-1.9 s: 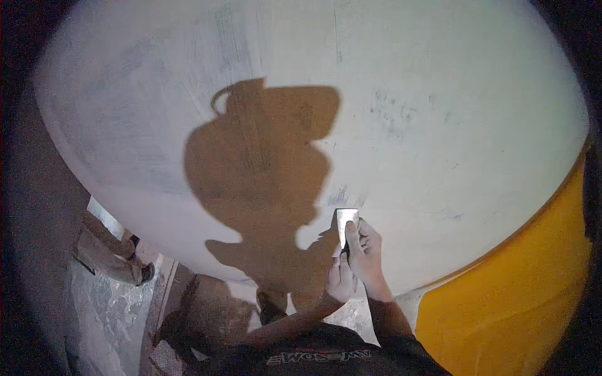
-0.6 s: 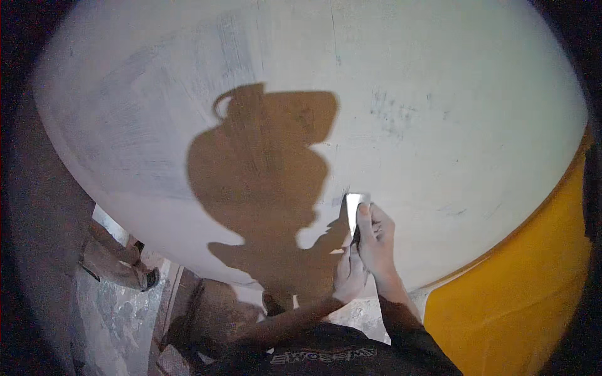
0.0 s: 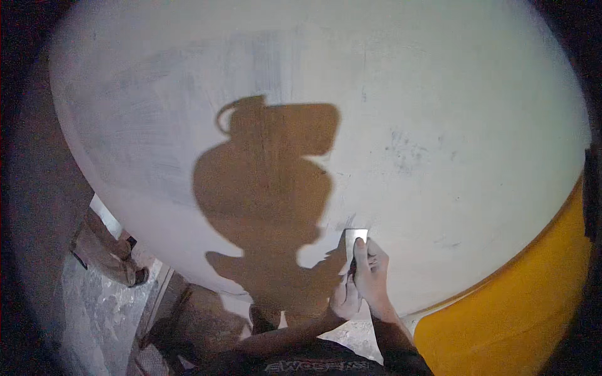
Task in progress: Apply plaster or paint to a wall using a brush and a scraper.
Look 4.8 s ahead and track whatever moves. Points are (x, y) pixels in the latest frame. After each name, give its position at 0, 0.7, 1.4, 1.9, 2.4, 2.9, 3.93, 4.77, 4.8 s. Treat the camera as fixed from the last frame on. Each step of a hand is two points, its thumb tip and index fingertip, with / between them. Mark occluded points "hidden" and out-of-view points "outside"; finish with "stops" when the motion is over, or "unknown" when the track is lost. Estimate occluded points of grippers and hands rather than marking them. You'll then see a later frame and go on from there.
metal scraper with dark handle: (356, 248) (385, 238) (394, 246) (395, 247) (395, 246) (394, 248) (385, 250) stops
left hand: (351, 263)/(360, 258) (351, 277)/(349, 264) (343, 296)/(339, 292) (339, 287)/(336, 290) (332, 286)/(321, 284) (328, 283)/(321, 280) (334, 302)/(330, 300) (333, 300)/(331, 295) (333, 300)/(330, 295)
right hand: (362, 241)/(351, 256) (382, 240)/(384, 237) (386, 241)/(398, 239) (384, 239)/(393, 236) (388, 239)/(395, 236) (385, 243)/(392, 241) (380, 244)/(384, 241) stops

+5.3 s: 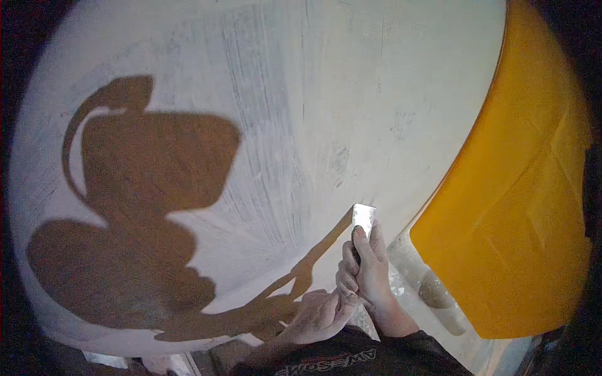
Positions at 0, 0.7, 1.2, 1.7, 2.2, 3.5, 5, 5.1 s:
metal scraper with dark handle: (362, 226) (363, 222) (379, 208) (363, 226) (358, 220) (316, 239) stops
left hand: (353, 303)/(343, 298) (351, 298)/(339, 291) (365, 276)/(352, 277) (361, 280)/(348, 262) (338, 287)/(328, 283) (313, 244)/(310, 249) (309, 237)/(316, 250) (312, 237)/(318, 255)
right hand: (358, 230)/(355, 225) (361, 225)/(358, 228) (379, 207)/(375, 214) (357, 259)/(348, 249) (343, 243)/(342, 232) (335, 257)/(322, 261) (341, 258)/(343, 259) (342, 259)/(345, 260)

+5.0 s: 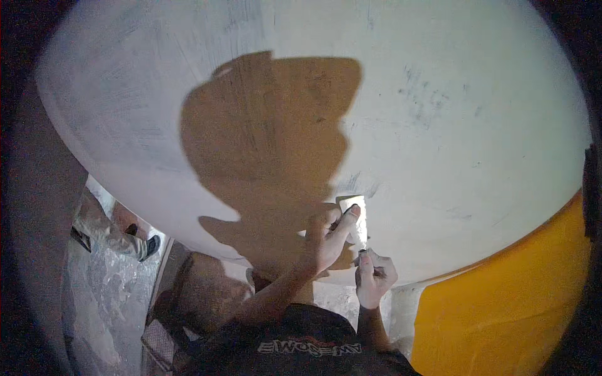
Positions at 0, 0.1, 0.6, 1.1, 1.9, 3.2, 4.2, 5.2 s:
metal scraper with dark handle: (357, 220) (358, 222) (360, 224) (367, 216) (363, 224) (362, 218) (368, 211) (374, 209)
left hand: (355, 212)/(352, 230) (357, 214)/(350, 236) (363, 213)/(355, 234) (365, 205)/(363, 224) (365, 213)/(361, 231) (367, 206)/(358, 229) (367, 200)/(358, 222) (372, 201)/(367, 220)
right hand: (365, 257)/(366, 259) (366, 258)/(367, 261) (366, 257)/(370, 257) (370, 254)/(375, 254) (372, 258)/(375, 264) (369, 256)/(371, 259) (377, 253)/(378, 258) (381, 250)/(384, 260)

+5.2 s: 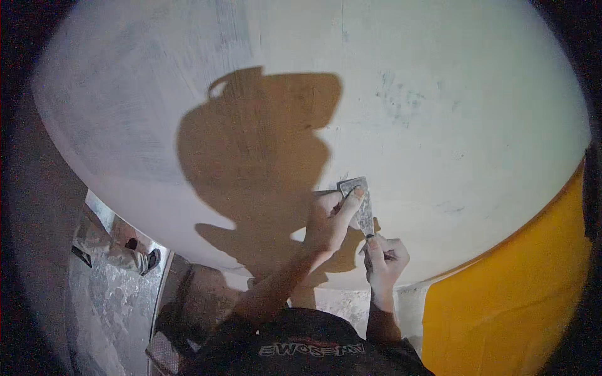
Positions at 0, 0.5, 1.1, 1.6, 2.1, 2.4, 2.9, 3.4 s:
metal scraper with dark handle: (359, 204) (352, 220) (353, 207) (353, 224) (360, 206) (363, 202) (353, 224) (351, 221)
left hand: (356, 196)/(353, 215) (351, 205)/(347, 222) (355, 196)/(352, 215) (353, 210)/(350, 228) (357, 197)/(355, 216) (358, 196)/(351, 219) (353, 212)/(352, 227) (351, 211)/(353, 223)
right hand: (370, 244)/(374, 253) (368, 249)/(372, 259) (364, 247)/(368, 249) (369, 253)/(371, 261) (370, 247)/(373, 255) (375, 243)/(377, 252) (363, 255)/(368, 263) (361, 254)/(367, 264)

